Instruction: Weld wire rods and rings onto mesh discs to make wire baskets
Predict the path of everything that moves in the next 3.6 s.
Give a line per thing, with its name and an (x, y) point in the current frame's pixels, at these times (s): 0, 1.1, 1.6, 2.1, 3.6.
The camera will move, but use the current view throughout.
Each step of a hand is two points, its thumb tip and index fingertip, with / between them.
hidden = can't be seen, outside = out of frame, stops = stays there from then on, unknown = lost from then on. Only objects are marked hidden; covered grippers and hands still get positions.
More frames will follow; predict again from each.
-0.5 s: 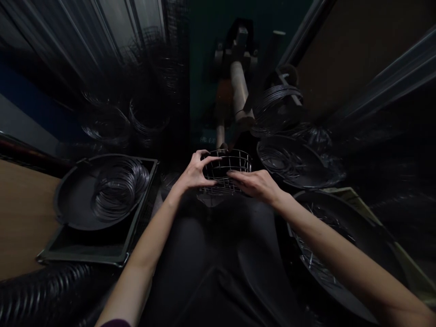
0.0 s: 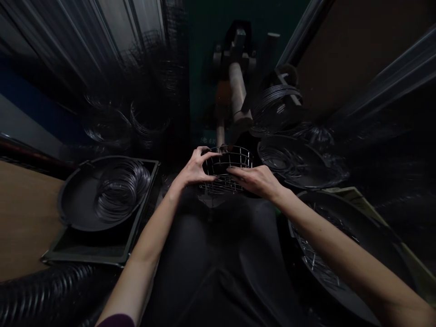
round wire mesh basket: (225, 170) (221, 160) (225, 149) (219, 160) (226, 170)
left hand: (216, 178)/(220, 155) (217, 156)/(216, 136) (209, 178)/(206, 143) (210, 168)/(191, 139) (220, 176)/(221, 153)
right hand: (234, 175)/(226, 169) (235, 151)/(235, 149) (317, 251)/(322, 249) (317, 229)/(309, 222) (231, 172)/(226, 168)

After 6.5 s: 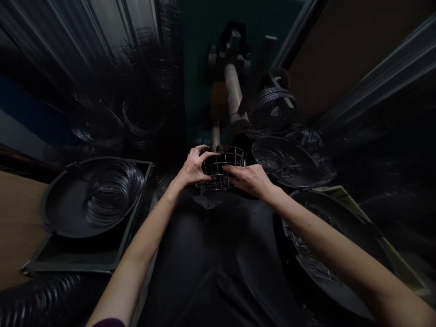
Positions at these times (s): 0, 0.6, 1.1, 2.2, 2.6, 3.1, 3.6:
round wire mesh basket: (221, 169) (220, 169) (219, 160) (219, 170) (224, 170) stops
left hand: (213, 178)/(217, 155) (213, 174)/(215, 150) (214, 160)/(214, 138) (208, 181)/(209, 158) (215, 180)/(220, 161) (216, 179)/(219, 159) (216, 177)/(219, 157)
right hand: (227, 175)/(222, 167) (231, 167)/(230, 165) (232, 151)/(234, 151) unknown

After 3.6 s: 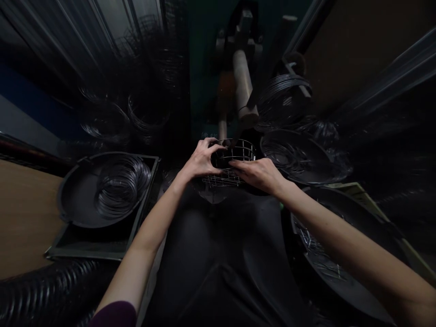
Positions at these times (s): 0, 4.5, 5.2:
round wire mesh basket: (230, 163) (219, 227) (225, 221)
left hand: (222, 172)/(225, 150) (176, 230)/(181, 208) (202, 191)/(205, 191)
right hand: (235, 169)/(228, 163) (251, 227)/(247, 220) (297, 73)/(296, 77)

